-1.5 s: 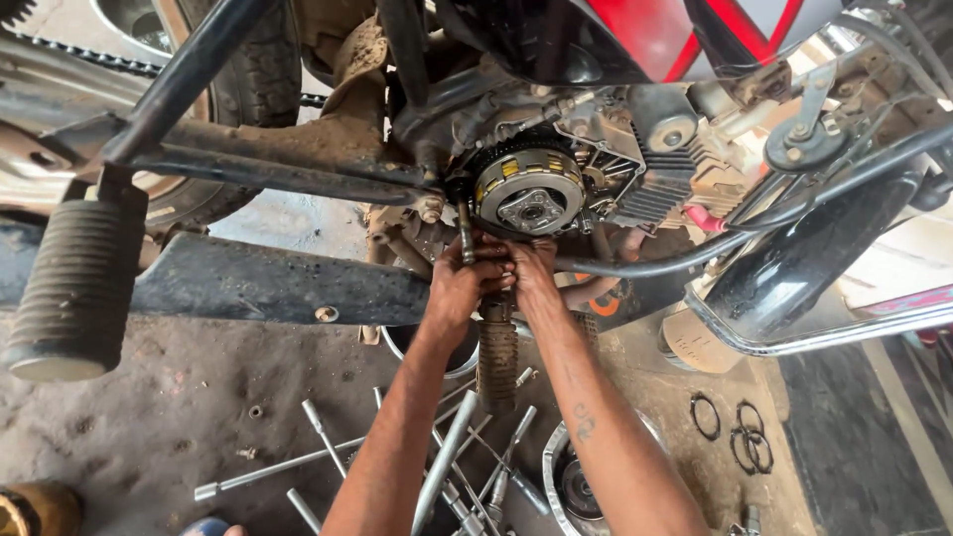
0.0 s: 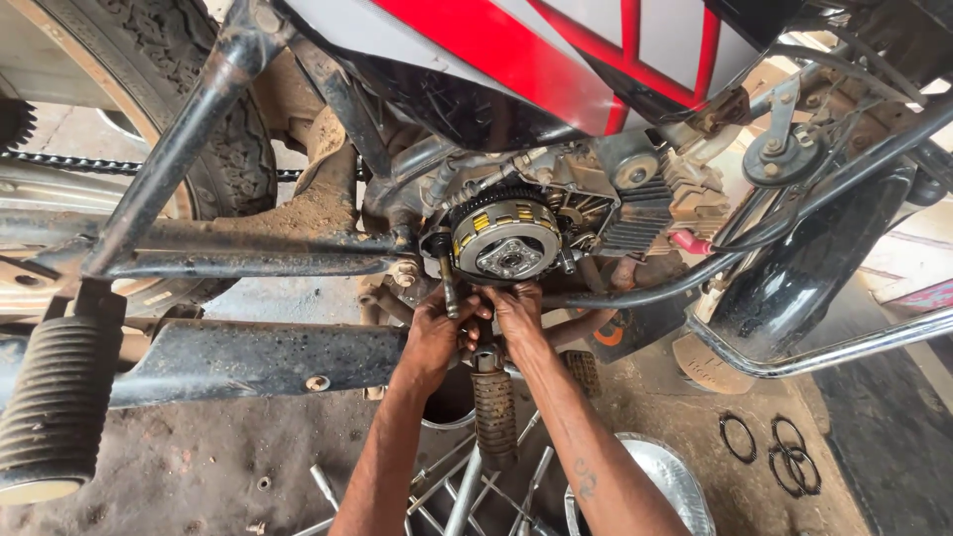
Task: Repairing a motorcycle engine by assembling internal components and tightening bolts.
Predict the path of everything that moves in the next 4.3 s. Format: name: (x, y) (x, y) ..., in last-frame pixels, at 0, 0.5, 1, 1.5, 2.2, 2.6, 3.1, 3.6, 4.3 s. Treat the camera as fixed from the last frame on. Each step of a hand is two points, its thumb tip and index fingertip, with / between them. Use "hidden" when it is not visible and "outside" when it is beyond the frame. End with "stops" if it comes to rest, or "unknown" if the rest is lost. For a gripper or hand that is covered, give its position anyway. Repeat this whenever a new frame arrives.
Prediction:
left hand: (477, 300)/(476, 296) (475, 303)/(475, 297) (475, 303)/(477, 298) (475, 304)/(477, 299) (477, 302)/(477, 300) (479, 306)/(478, 301) (494, 324)/(495, 305) (505, 322)/(502, 292) (501, 324)/(494, 292)
right hand: (477, 284)/(478, 286) (477, 284)/(477, 289) (479, 285)/(481, 283) (478, 288)/(477, 287) (476, 285)/(475, 288) (478, 289)/(475, 291) (495, 282)/(505, 279) (493, 273)/(497, 271) (500, 274)/(508, 280)

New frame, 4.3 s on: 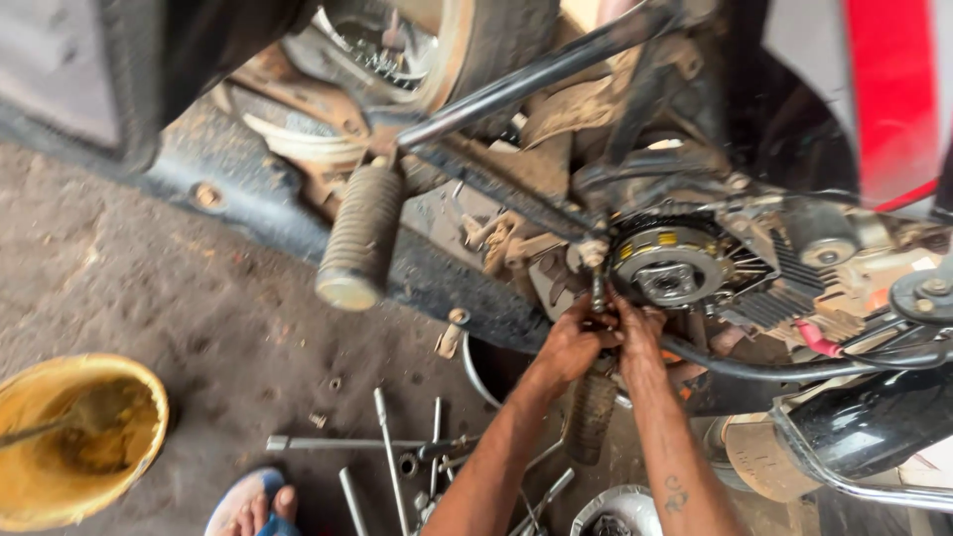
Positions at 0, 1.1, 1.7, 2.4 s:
left hand: (615, 337)/(614, 306) (611, 313)/(600, 298) stops
right hand: (614, 292)/(617, 301) (605, 298)/(596, 301) (593, 299)/(587, 300) (593, 297)/(588, 295)

